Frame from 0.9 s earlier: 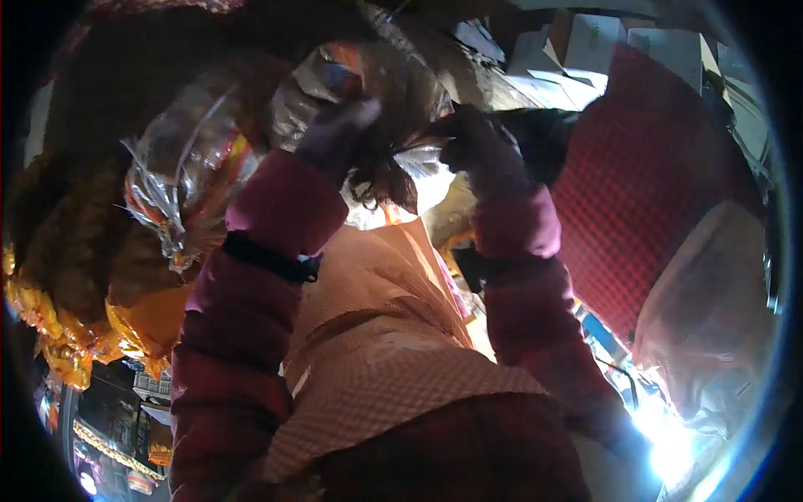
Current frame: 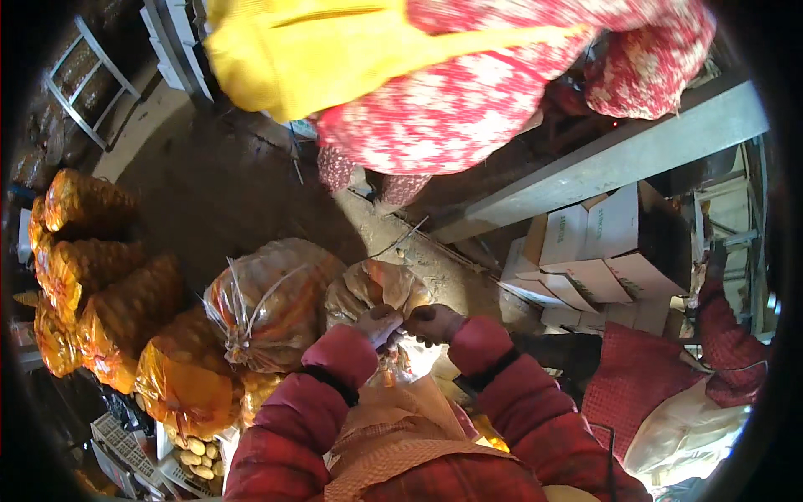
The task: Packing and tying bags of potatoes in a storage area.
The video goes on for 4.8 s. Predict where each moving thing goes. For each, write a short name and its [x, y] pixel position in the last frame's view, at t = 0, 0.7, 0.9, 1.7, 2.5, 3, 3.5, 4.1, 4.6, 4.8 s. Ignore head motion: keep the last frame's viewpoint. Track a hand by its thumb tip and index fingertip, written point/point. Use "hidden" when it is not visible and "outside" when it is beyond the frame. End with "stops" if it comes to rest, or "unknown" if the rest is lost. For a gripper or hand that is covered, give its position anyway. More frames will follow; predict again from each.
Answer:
left hand: [396, 315]/[396, 320] [386, 320]/[392, 315] [386, 325]/[392, 317] [389, 325]/[387, 316] [378, 349]/[376, 347] [387, 330]/[382, 351] [349, 349]/[348, 339] [385, 323]/[391, 328] [391, 321]/[402, 317] [390, 328]/[401, 327]
right hand: [406, 326]/[410, 329] [403, 335]/[405, 336] [407, 336]/[409, 334] [407, 319]/[402, 322] [454, 323]/[453, 336] [426, 317]/[439, 335] [438, 295]/[438, 314] [433, 294]/[441, 317] [430, 300]/[430, 322] [433, 302]/[435, 324]

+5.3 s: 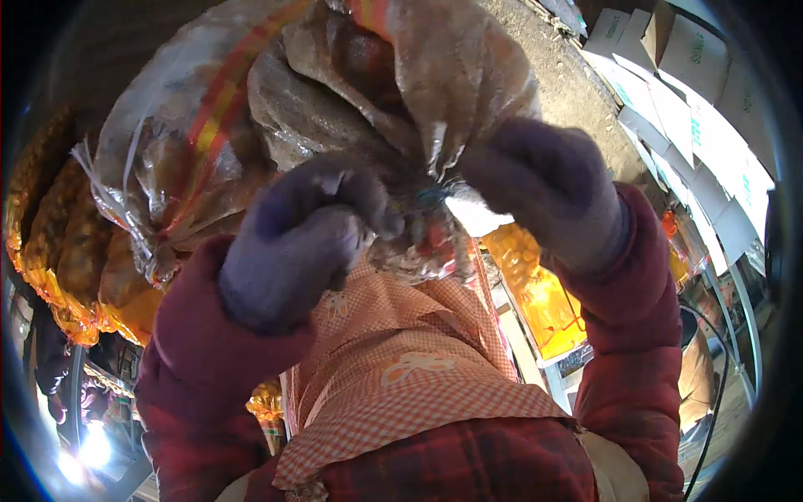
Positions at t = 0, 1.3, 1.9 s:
thin blue tying string: [432, 195] [470, 192] [406, 174]
left hand: [341, 226]/[368, 213] [432, 185]/[437, 219] [400, 181]/[401, 199]
right hand: [475, 163]/[477, 170] [505, 200]/[491, 206] [425, 217]/[435, 204]

